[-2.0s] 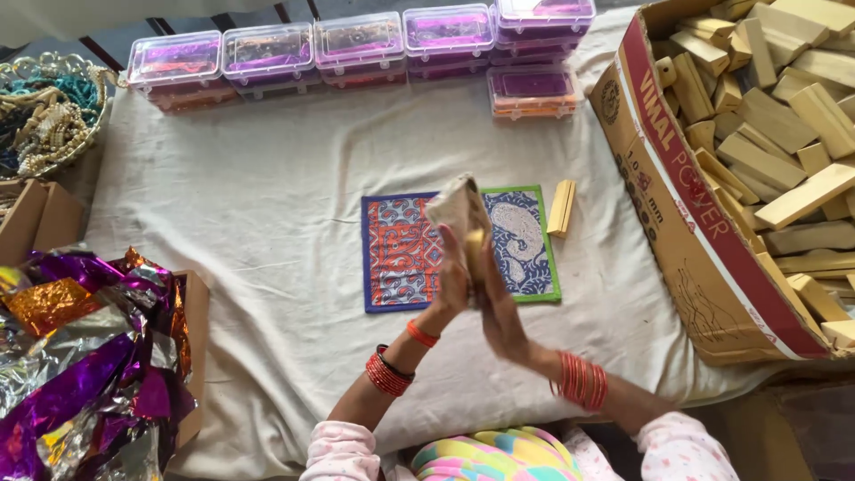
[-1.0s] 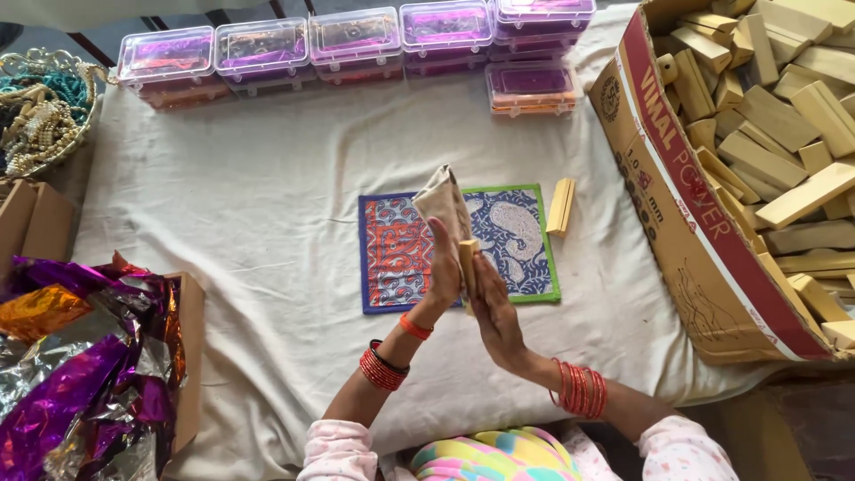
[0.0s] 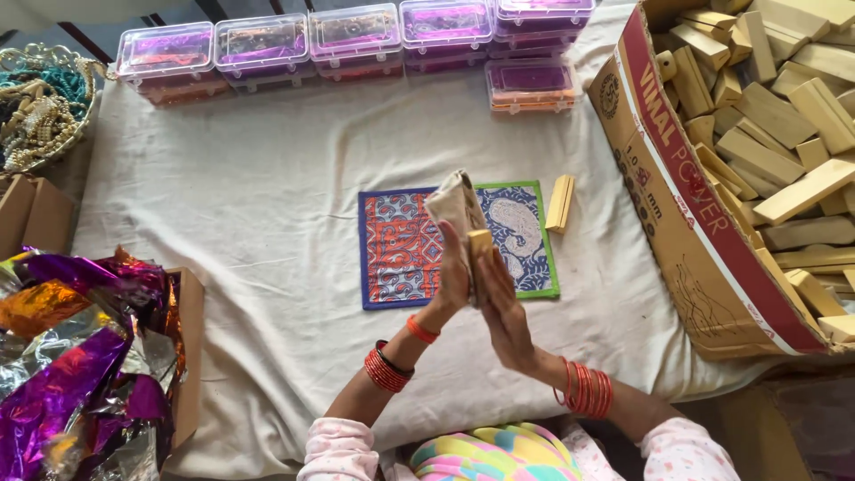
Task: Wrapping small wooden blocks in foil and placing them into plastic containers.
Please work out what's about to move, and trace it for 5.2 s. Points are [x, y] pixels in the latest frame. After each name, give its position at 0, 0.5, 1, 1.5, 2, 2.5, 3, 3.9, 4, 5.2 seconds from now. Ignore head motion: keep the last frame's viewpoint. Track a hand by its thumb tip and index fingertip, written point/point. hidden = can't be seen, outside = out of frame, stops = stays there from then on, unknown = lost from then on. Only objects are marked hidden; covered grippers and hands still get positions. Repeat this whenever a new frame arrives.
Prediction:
small wooden block: [480, 258] [490, 252] [497, 243] [500, 238] [509, 226] [531, 195] [492, 241] [480, 271] [481, 261] [495, 218]
folded beige cloth: [458, 219] [468, 225] [476, 229] [481, 229] [489, 236] [494, 260] [473, 231] [466, 224] [466, 223] [477, 242]
left hand: [446, 231]/[475, 212] [460, 243]/[477, 223] [466, 239]/[490, 222] [472, 240]/[492, 223] [479, 245]/[497, 226] [472, 247]/[506, 239] [450, 238]/[488, 228] [446, 229]/[482, 218] [444, 229]/[483, 222] [458, 238]/[492, 228]
right hand: [486, 292]/[489, 255] [493, 274]/[505, 235] [502, 259]/[520, 218] [504, 258]/[523, 216] [505, 245]/[524, 203] [522, 215]/[546, 178] [496, 257]/[501, 221] [487, 288]/[501, 249] [487, 281]/[499, 241] [490, 249]/[505, 208]

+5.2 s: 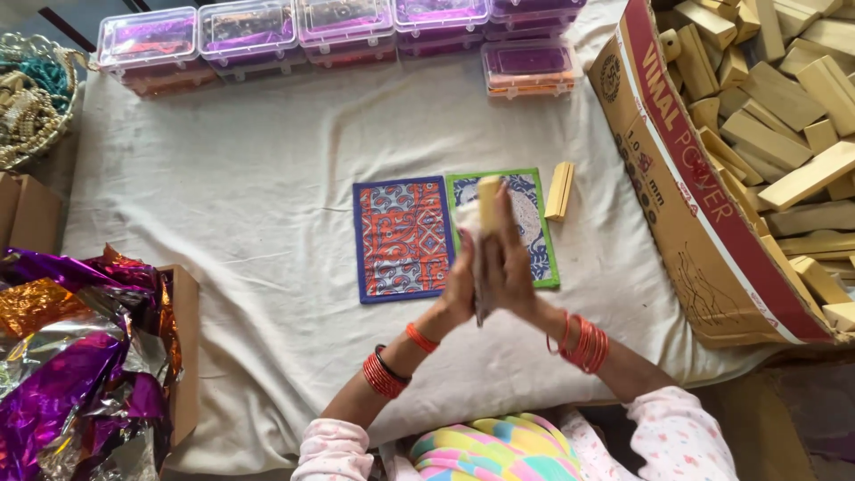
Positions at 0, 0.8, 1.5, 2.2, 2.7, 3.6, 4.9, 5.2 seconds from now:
small wooden block: [489, 210] [491, 239] [469, 257] [474, 242] [463, 254] [491, 233] [481, 240] [491, 226]
folded beige cloth: [472, 234] [468, 227] [456, 215] [452, 210] [436, 203] [469, 221] [456, 212] [468, 225]
left hand: [452, 230]/[486, 219] [452, 226]/[493, 219] [431, 219]/[473, 211] [439, 220]/[477, 210] [421, 210]/[449, 194] [463, 234]/[482, 210] [443, 226]/[474, 208] [463, 232]/[484, 210]
right hand: [485, 241]/[498, 199] [494, 261]/[507, 220] [477, 287]/[478, 249] [482, 265]/[488, 227] [473, 277]/[480, 238] [493, 247]/[508, 208] [485, 263]/[497, 221] [495, 248]/[506, 210]

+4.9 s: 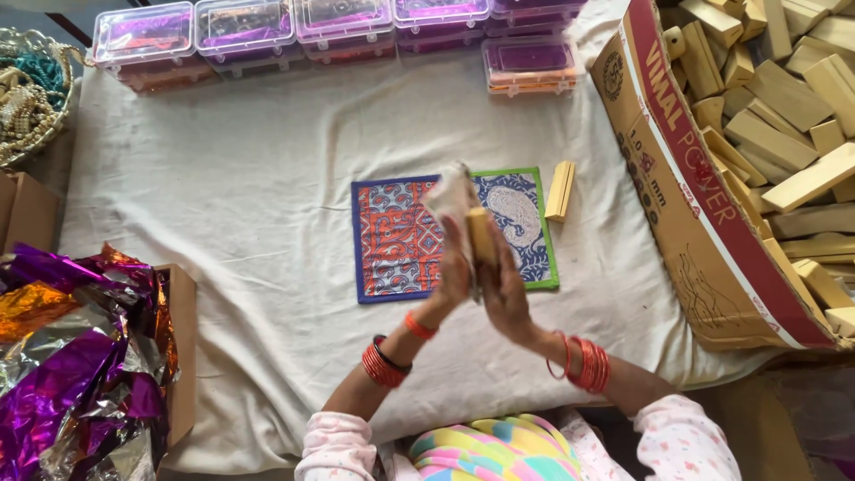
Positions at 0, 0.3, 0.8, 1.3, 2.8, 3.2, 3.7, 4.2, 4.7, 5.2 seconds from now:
small wooden block: [481, 239] [491, 225] [500, 202] [502, 191] [513, 202] [481, 252] [479, 255] [478, 258] [476, 267] [475, 257]
folded beige cloth: [456, 211] [468, 224] [483, 240] [489, 246] [487, 243] [454, 213] [454, 217] [451, 214] [444, 210] [454, 213]
left hand: [442, 225]/[474, 208] [463, 232]/[484, 209] [472, 249]/[490, 223] [473, 249]/[489, 221] [473, 250]/[487, 226] [445, 228]/[480, 217] [445, 230]/[478, 220] [439, 224]/[472, 209] [437, 219]/[465, 202] [443, 223]/[481, 223]
right hand: [485, 262]/[498, 220] [495, 248]/[506, 209] [508, 227]/[520, 187] [504, 221]/[517, 182] [505, 228]/[528, 188] [485, 265]/[504, 225] [482, 269]/[500, 227] [481, 273]/[497, 231] [479, 281]/[495, 239] [482, 276]/[493, 240]

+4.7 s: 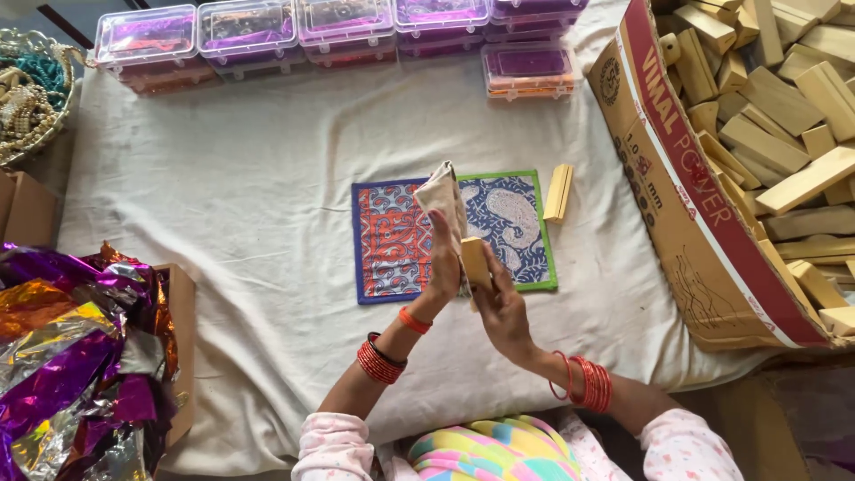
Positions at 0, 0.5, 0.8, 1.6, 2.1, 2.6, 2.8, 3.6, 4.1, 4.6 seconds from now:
small wooden block: [476, 267] [475, 257] [513, 214] [478, 267] [484, 255] [500, 237] [491, 244] [515, 203] stops
folded beige cloth: [445, 210] [455, 213] [495, 253] [455, 217] [461, 215] [478, 228] [470, 223] [493, 240] [495, 245] [494, 254]
left hand: [438, 219]/[465, 202] [444, 223]/[481, 224] [484, 261]/[496, 240] [450, 229]/[479, 212] [454, 226]/[482, 207] [472, 243]/[493, 220] [450, 234]/[484, 216] [475, 244]/[503, 226] [481, 246]/[503, 229] [481, 251]/[505, 236]
right hand: [479, 281]/[495, 239] [482, 276]/[493, 240] [510, 213]/[524, 180] [483, 265]/[496, 228] [490, 258]/[504, 221] [502, 244]/[519, 206] [493, 257]/[512, 218] [514, 222]/[527, 185] [513, 222]/[525, 188] [511, 217]/[524, 179]

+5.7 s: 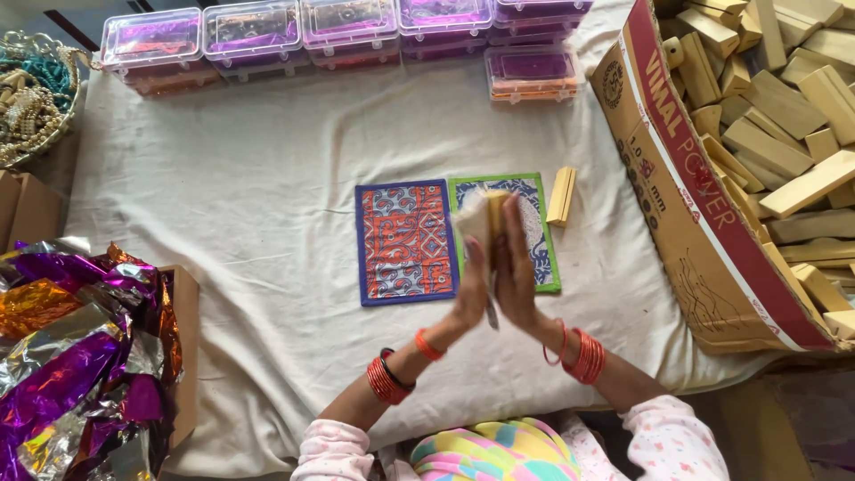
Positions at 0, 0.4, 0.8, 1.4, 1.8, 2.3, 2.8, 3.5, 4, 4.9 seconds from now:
small wooden block: [497, 223] [480, 261] [504, 228] [481, 258] [520, 204] [530, 202] [526, 202] [510, 220] [514, 205] [526, 206]
folded beige cloth: [477, 232] [454, 205] [483, 237] [458, 221] [499, 263] [506, 265] [503, 266] [480, 234] [496, 246] [498, 244]
left hand: [459, 241]/[486, 222] [446, 222]/[458, 202] [476, 249]/[495, 222] [452, 236]/[478, 215] [489, 269]/[500, 235] [490, 267]/[505, 240] [488, 268]/[501, 240] [466, 241]/[490, 223] [484, 256]/[498, 228] [488, 261]/[498, 238]
right hand: [500, 242]/[508, 206] [484, 277]/[499, 237] [503, 251]/[518, 213] [486, 279]/[496, 239] [516, 230]/[533, 191] [523, 227]/[542, 188] [518, 228]/[535, 189] [512, 242]/[531, 205] stops

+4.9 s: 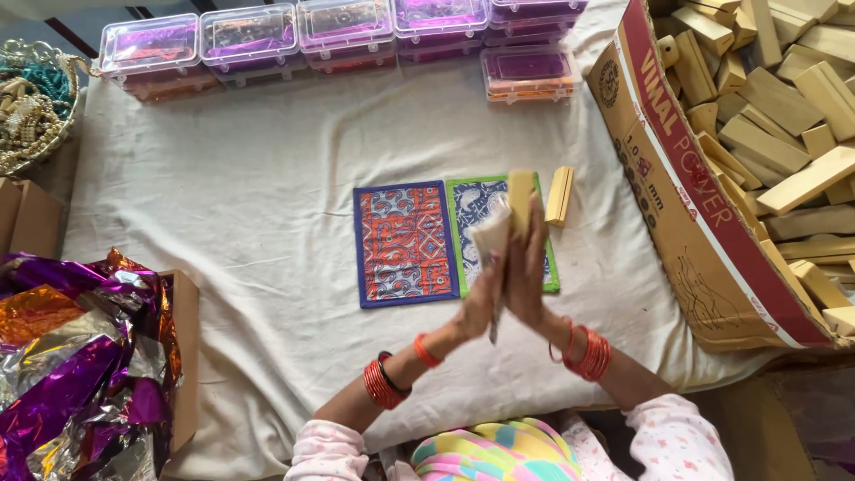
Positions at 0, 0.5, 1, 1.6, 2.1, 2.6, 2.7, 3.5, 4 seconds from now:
small wooden block: [521, 204] [500, 209] [497, 220] [520, 213] [519, 212] [505, 223] [530, 195] [478, 252] [486, 245]
folded beige cloth: [494, 243] [479, 235] [474, 233] [498, 254] [495, 247] [481, 236] [500, 257] [454, 212] [464, 222]
left hand: [485, 260]/[495, 237] [473, 246]/[486, 218] [464, 240]/[487, 220] [486, 262]/[504, 236] [477, 257]/[501, 235] [467, 246]/[491, 224] [486, 262]/[501, 237] [453, 233]/[486, 209] [461, 238]/[482, 219]
right hand: [513, 239]/[530, 203] [507, 243]/[511, 207] [498, 247]/[509, 211] [519, 229]/[528, 192] [514, 229]/[535, 191] [500, 244]/[519, 204] [517, 218]/[541, 180] [486, 276]/[502, 239] [489, 265]/[506, 229]

